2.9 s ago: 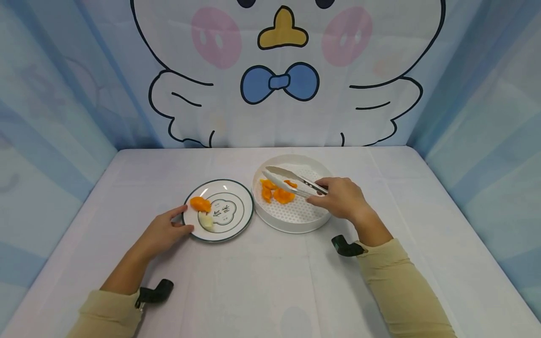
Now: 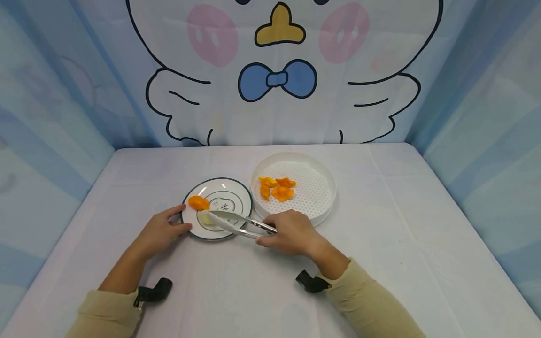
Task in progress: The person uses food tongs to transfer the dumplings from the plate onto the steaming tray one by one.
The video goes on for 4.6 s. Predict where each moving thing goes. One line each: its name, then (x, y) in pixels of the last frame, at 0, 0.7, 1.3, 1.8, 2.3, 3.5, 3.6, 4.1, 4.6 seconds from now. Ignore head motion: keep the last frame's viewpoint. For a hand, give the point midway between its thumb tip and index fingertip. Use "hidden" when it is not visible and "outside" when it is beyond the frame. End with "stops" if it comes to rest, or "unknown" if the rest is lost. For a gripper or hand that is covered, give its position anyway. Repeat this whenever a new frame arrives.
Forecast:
metal food tongs with white tips: (243, 226) (266, 202) (293, 184) (303, 185) (304, 186) (262, 199) (257, 200) (240, 215) (231, 217)
pale yellow dumpling: (206, 219) (223, 191) (251, 171) (266, 169) (270, 173) stops
right hand: (263, 236) (283, 215) (306, 195) (314, 193) (314, 193) (276, 207) (272, 209) (255, 223) (249, 230)

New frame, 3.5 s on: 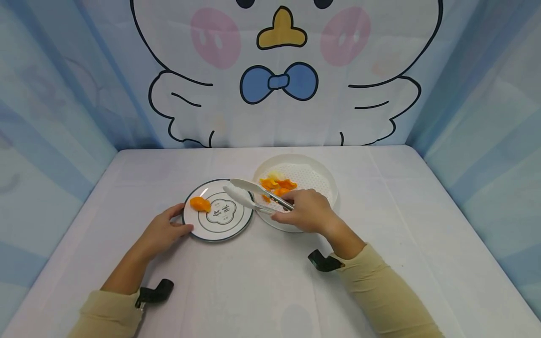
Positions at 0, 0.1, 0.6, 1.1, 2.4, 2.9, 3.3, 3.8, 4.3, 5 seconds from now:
metal food tongs with white tips: (264, 200) (259, 201) (242, 215) (232, 218) (232, 208) (253, 200) (272, 197) (294, 194) (307, 188) (318, 186)
orange dumpling: (200, 204) (200, 204) (200, 204) (200, 204) (199, 192) (219, 182) (237, 178) (261, 176) (278, 168) (292, 168)
right hand: (277, 208) (273, 211) (256, 224) (251, 231) (249, 216) (270, 210) (288, 206) (309, 202) (322, 195) (331, 193)

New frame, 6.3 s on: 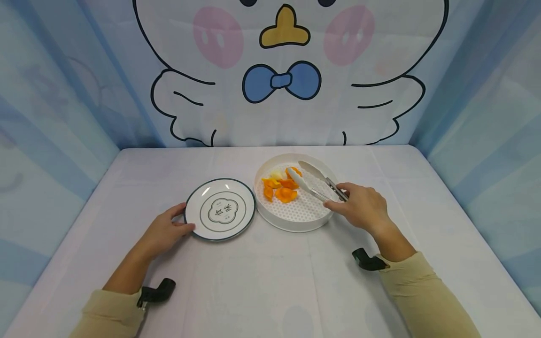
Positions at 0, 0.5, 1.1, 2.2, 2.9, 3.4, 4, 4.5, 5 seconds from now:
metal food tongs with white tips: (320, 188) (319, 189) (324, 193) (349, 196) (369, 202) (376, 205) (378, 205) (380, 208) (380, 212)
right hand: (333, 194) (333, 199) (338, 203) (360, 207) (378, 213) (385, 215) stops

